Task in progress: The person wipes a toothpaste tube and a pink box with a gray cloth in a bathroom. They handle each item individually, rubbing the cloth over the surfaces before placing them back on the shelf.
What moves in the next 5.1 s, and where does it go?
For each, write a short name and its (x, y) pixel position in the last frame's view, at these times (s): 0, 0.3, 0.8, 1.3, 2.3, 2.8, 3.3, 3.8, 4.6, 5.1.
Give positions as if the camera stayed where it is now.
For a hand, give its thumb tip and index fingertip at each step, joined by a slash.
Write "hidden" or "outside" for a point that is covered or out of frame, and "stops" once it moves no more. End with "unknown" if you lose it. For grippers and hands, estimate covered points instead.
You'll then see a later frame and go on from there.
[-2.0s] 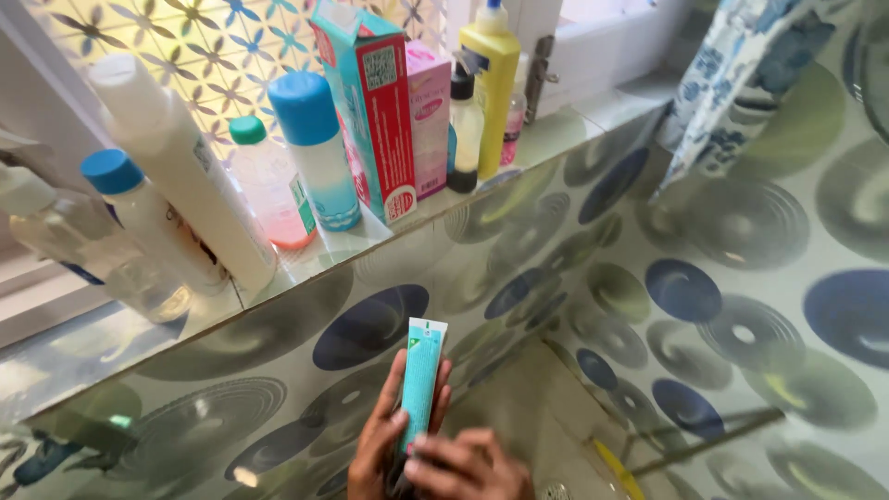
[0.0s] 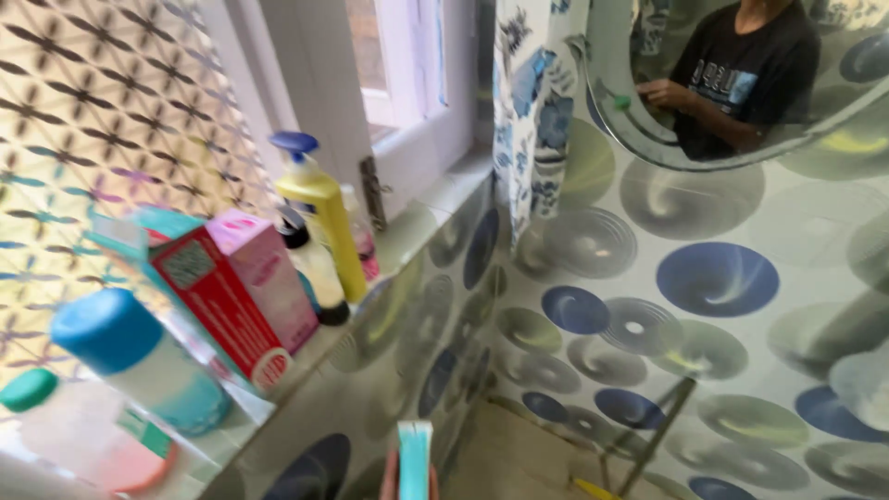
teal and red toothpaste tube: (414, 475) (424, 485) (460, 480) (481, 474) (503, 472) (503, 478) (513, 470) (528, 472) (505, 435) (457, 433)
dark gray cloth: hidden hidden outside outside outside outside outside outside (520, 468) (527, 484)
left hand: (384, 479)/(416, 440) (396, 493)/(425, 459) (419, 487)/(457, 436) (455, 467)/(465, 417) (500, 466)/(491, 440) (508, 491)/(503, 466) (513, 487)/(509, 466) outside/(502, 467) (509, 440)/(503, 417) (478, 416)/(485, 397)
right hand: (425, 490)/(419, 486) outside/(432, 487) outside/(467, 488) outside outside/(514, 492) outside/(523, 495) outside/(532, 486) outside (545, 485)/(544, 455) (542, 477)/(532, 449)

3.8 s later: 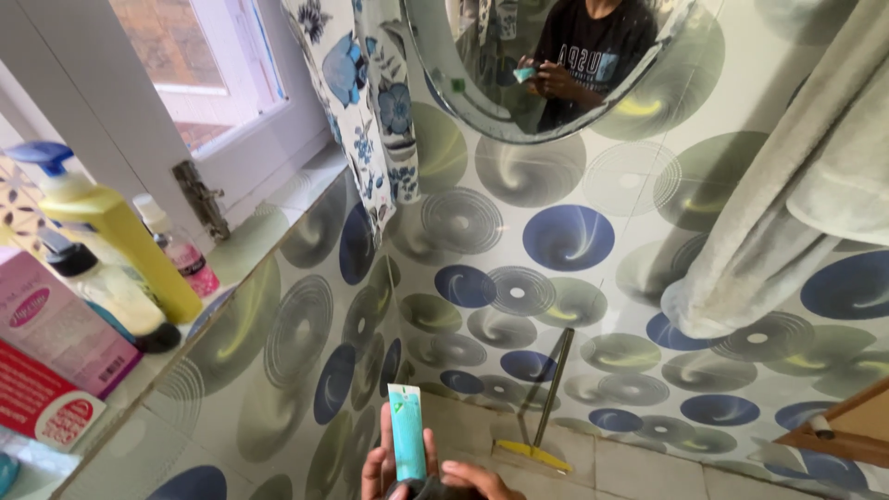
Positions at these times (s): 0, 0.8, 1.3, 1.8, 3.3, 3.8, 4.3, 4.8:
teal and red toothpaste tube: (410, 456) (406, 420) (359, 430) (403, 463) (431, 451) (430, 426) (435, 433) (418, 437)
dark gray cloth: (433, 490) (381, 459) (402, 470) (419, 478) (436, 489) (442, 465) (412, 491) (403, 482)
left hand: (407, 485)/(380, 459) (410, 424)/(402, 403) (378, 408)/(385, 386) (395, 474)/(398, 428) (410, 463)/(415, 430) (412, 445)/(402, 404) (354, 454)/(429, 416) (379, 454)/(398, 400)
right hand: (451, 495)/(448, 474) (409, 469)/(401, 441) (420, 458)/(408, 433) (422, 477)/(403, 455) (436, 499)/(426, 470) (430, 467)/(427, 440) outside/(398, 491) (417, 482)/(409, 451)

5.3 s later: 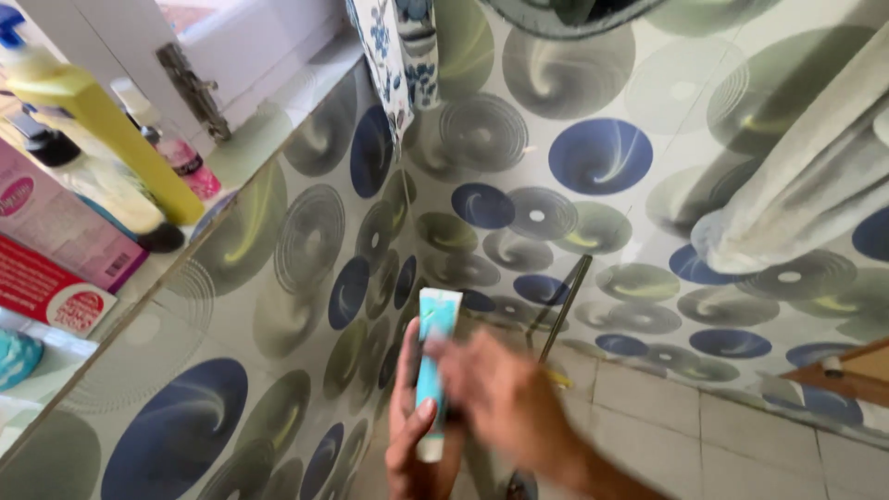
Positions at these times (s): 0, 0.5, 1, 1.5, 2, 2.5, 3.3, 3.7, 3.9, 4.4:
teal and red toothpaste tube: (432, 375) (426, 362) (439, 400) (413, 398) (451, 398) (418, 394) (386, 408) (430, 409) (432, 417) (406, 389)
dark gray cloth: (453, 424) (444, 436) (480, 374) (412, 434) (481, 391) (470, 436) (499, 340) (453, 370) (461, 361) (452, 392)
left hand: (425, 409)/(418, 325) (420, 420)/(413, 331) (442, 434)/(439, 340) (388, 430)/(395, 331) (458, 400)/(440, 333) (437, 377)/(418, 327) (390, 380)/(361, 351) (418, 383)/(410, 349) (416, 390)/(415, 352) (403, 397)/(417, 356)
right hand: (443, 380)/(433, 348) (449, 400)/(429, 359) (471, 352)/(470, 310) (419, 456)/(407, 421) (484, 351)/(469, 364) (457, 389)/(442, 397) (494, 352)/(500, 302) (465, 394)/(473, 359) (453, 411)/(456, 376) (435, 476)/(430, 428)

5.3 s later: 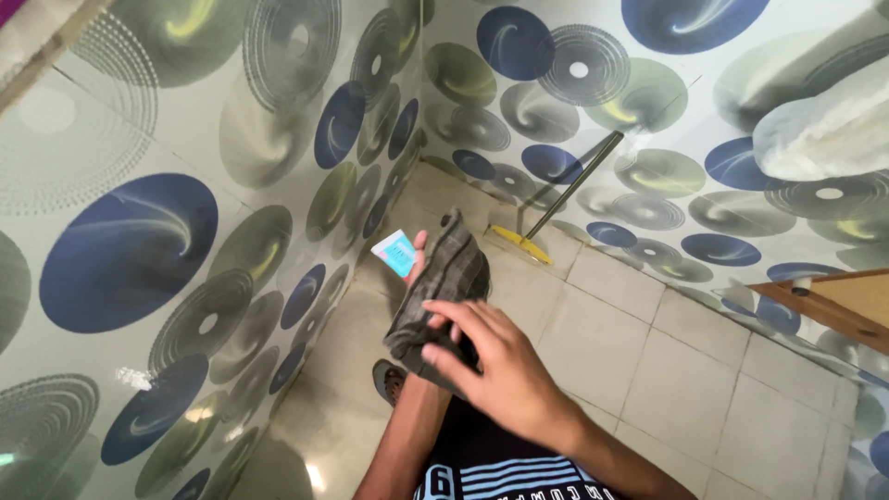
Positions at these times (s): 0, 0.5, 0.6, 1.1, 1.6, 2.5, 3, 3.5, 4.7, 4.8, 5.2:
teal and red toothpaste tube: (404, 262) (415, 261) (413, 255) (433, 278) (412, 298) (413, 324) (445, 313) (442, 321) (438, 351) (467, 384) (430, 383)
dark gray cloth: (444, 299) (454, 295) (457, 285) (472, 276) (459, 303) (466, 277) (509, 275) (502, 302) (453, 285) (471, 292) (476, 302)
left hand: (413, 249)/(425, 229) (429, 252)/(432, 233) (425, 254)/(435, 230) (434, 265)/(442, 227) (404, 284)/(424, 242) (411, 307)/(406, 245) (457, 292)/(443, 242) (471, 310)/(451, 252) (437, 335)/(453, 345) (464, 351)/(480, 384) (435, 307)/(482, 349)
right hand: (427, 355)/(427, 306) (425, 380)/(429, 331) (438, 356)/(432, 323) (458, 339)/(478, 290) (472, 319)/(471, 296) (474, 289)/(483, 255) (523, 258)/(509, 240) (539, 255)/(482, 256) (482, 285)/(461, 243) (528, 257)/(476, 225) (467, 312)/(441, 264)

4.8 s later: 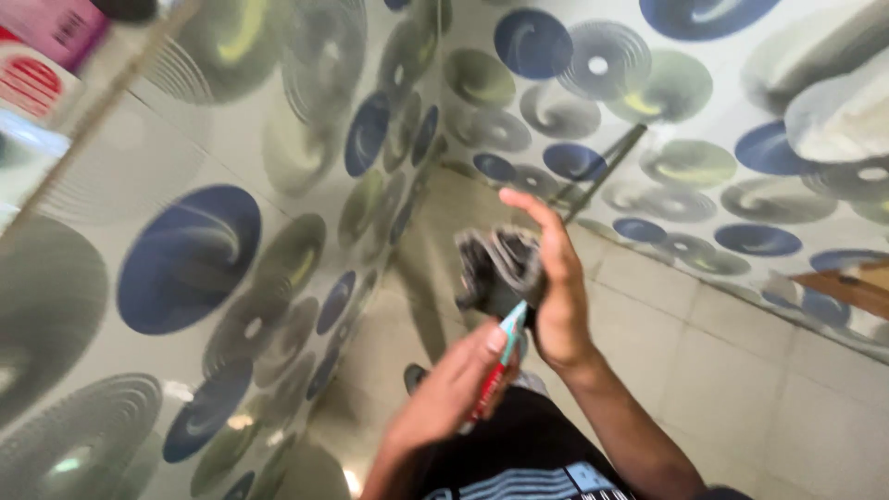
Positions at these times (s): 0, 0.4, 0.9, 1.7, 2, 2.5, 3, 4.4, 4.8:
teal and red toothpaste tube: (499, 364) (463, 363) (374, 295) (300, 309) (283, 336) (332, 254) (431, 204) (448, 162) (406, 163)
dark gray cloth: (500, 274) (505, 284) (434, 257) (343, 299) (315, 292) (378, 241) (465, 211) (458, 202) (440, 217)
left hand: (495, 332)/(510, 364) (465, 290)/(512, 330) (397, 302)/(378, 282) (278, 301)/(259, 296) (221, 285)/(217, 277) (301, 199)/(323, 172) (421, 197)/(394, 142) (418, 231)/(400, 184) (401, 169)/(398, 114)
right hand: (556, 237)/(504, 209) (498, 292)/(470, 249) (447, 230)/(417, 221) (334, 276)/(311, 257) (305, 268)/(298, 277) (359, 229)/(359, 214) (472, 180)/(466, 161) (458, 160)/(457, 139) (436, 176)/(423, 176)

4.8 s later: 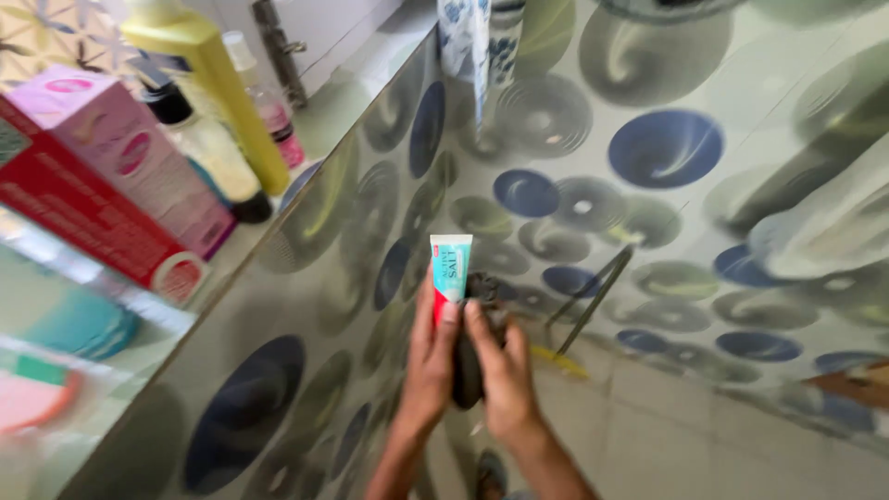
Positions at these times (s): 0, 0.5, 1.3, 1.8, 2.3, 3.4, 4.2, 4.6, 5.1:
teal and red toothpaste tube: (446, 303) (460, 323) (320, 406) (286, 419) (263, 437) (267, 456) (290, 407) (330, 408) (339, 390)
dark gray cloth: (472, 344) (488, 307) (372, 379) (355, 379) (317, 418) (312, 435) (371, 459) (395, 421) (446, 446)
left hand: (445, 309)/(436, 264) (460, 332)/(447, 269) (323, 384)/(309, 350) (323, 401)/(284, 366) (289, 417)/(252, 385) (273, 433)/(259, 412) (273, 398)/(295, 351) (324, 402)/(343, 354) (327, 373)/(365, 359)
right hand: (469, 311)/(454, 310) (529, 271)/(534, 244) (384, 342)/(355, 295) (347, 354)/(360, 310) (382, 424)/(333, 437) (375, 434)/(301, 445) (368, 449)/(352, 406) (382, 407)/(373, 371) (424, 443)/(415, 413)

